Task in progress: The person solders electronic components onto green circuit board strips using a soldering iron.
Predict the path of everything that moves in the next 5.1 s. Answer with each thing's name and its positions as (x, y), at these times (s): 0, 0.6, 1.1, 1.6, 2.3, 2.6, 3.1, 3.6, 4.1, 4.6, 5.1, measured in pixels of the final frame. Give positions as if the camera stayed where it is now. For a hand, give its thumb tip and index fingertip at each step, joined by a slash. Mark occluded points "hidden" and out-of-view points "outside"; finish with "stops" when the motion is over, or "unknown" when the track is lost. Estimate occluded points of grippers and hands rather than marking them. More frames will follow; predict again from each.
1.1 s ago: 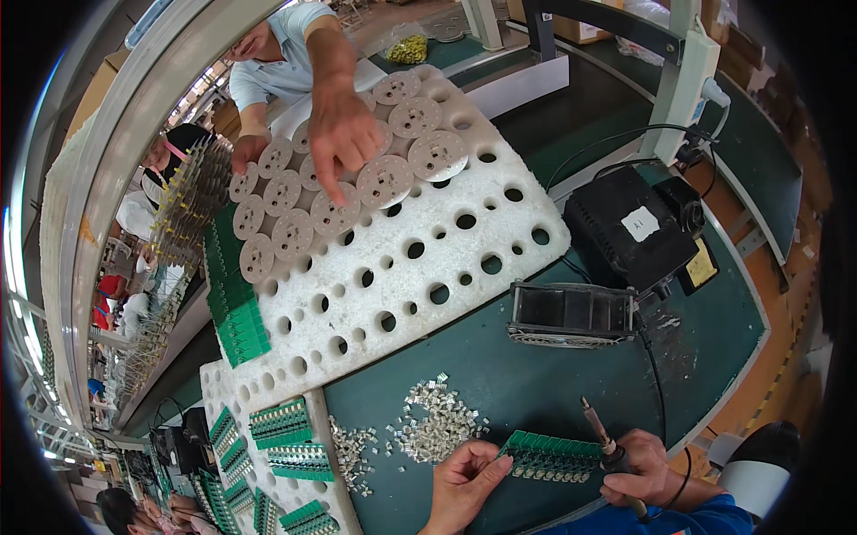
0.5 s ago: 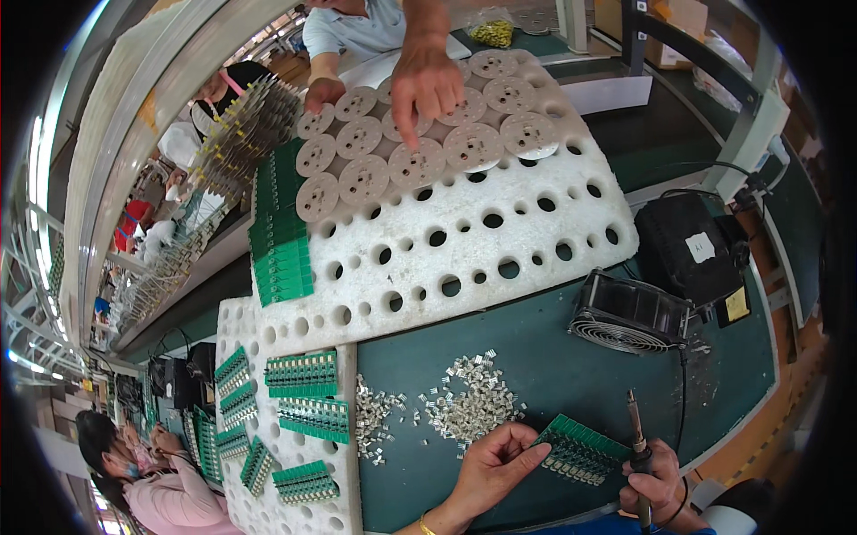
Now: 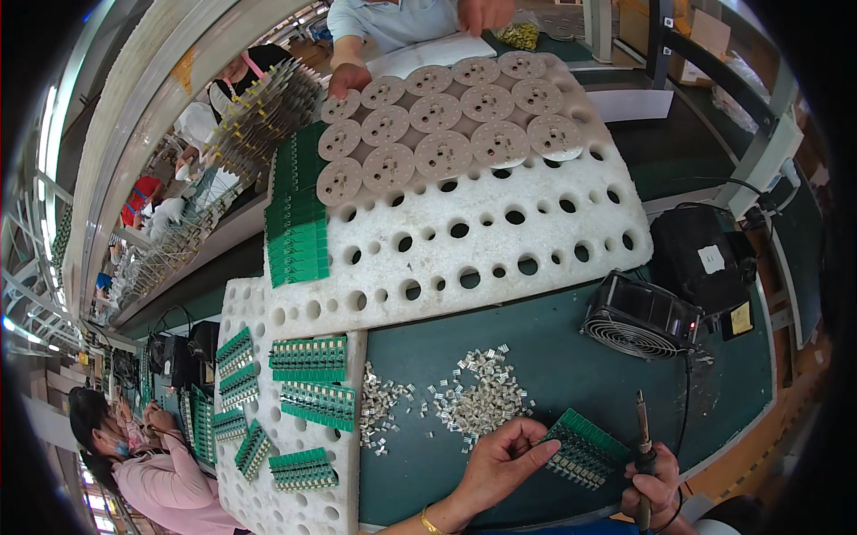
green circuit board panel: (584, 448) (586, 444) (583, 443) (580, 446) (574, 445) (576, 443) (580, 444) (582, 439) (585, 431) (613, 460) (600, 460)
soldering iron: (645, 457) (650, 453) (644, 456) (636, 462) (629, 464) (631, 461) (636, 460) (637, 457) (650, 453) (660, 449) (661, 459)
left hand: (553, 444)/(548, 443) (558, 438)/(551, 437) (553, 441)/(552, 434) (543, 440)/(545, 428) (531, 436)/(532, 425) (530, 439)/(535, 425) (542, 440)/(545, 423) (543, 439)/(546, 421) (541, 438)/(539, 419) (584, 473)/(591, 465) (565, 495)/(591, 497)
right hand: (622, 497)/(636, 476) (624, 492)/(635, 470) (620, 496)/(635, 475) (608, 500)/(622, 484) (599, 498)/(615, 485) (606, 497)/(621, 483) (611, 501)/(627, 480) (606, 489)/(623, 478) (616, 480)/(635, 472) (620, 483)/(642, 467) (623, 490)/(646, 473)

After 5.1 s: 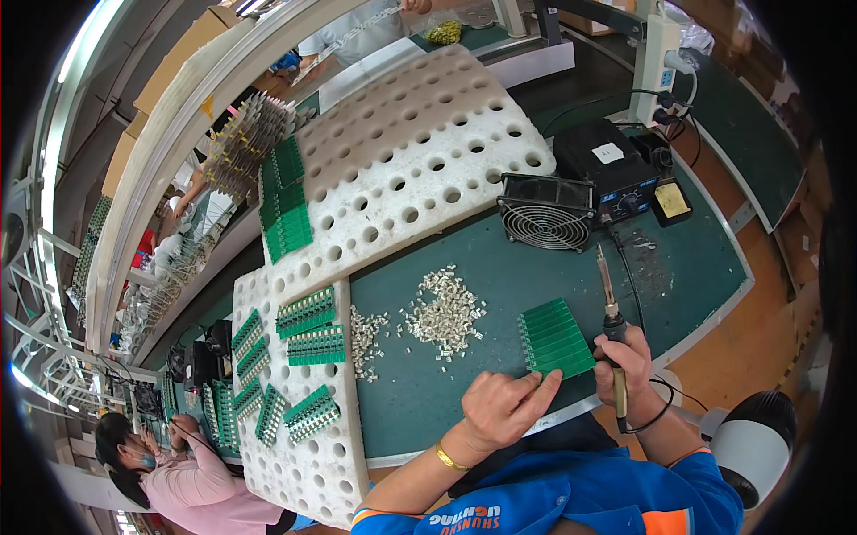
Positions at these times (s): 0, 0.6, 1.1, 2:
soldering iron: (615, 326) (611, 350) (592, 363) (584, 369)
left hand: (537, 384)/(556, 375) (543, 386)/(560, 372) (544, 401)/(560, 386) (544, 400)/(560, 386)
right hand: (589, 367)/(602, 341) (584, 380)/(593, 368) (581, 387)/(577, 380) (579, 395)/(571, 380)

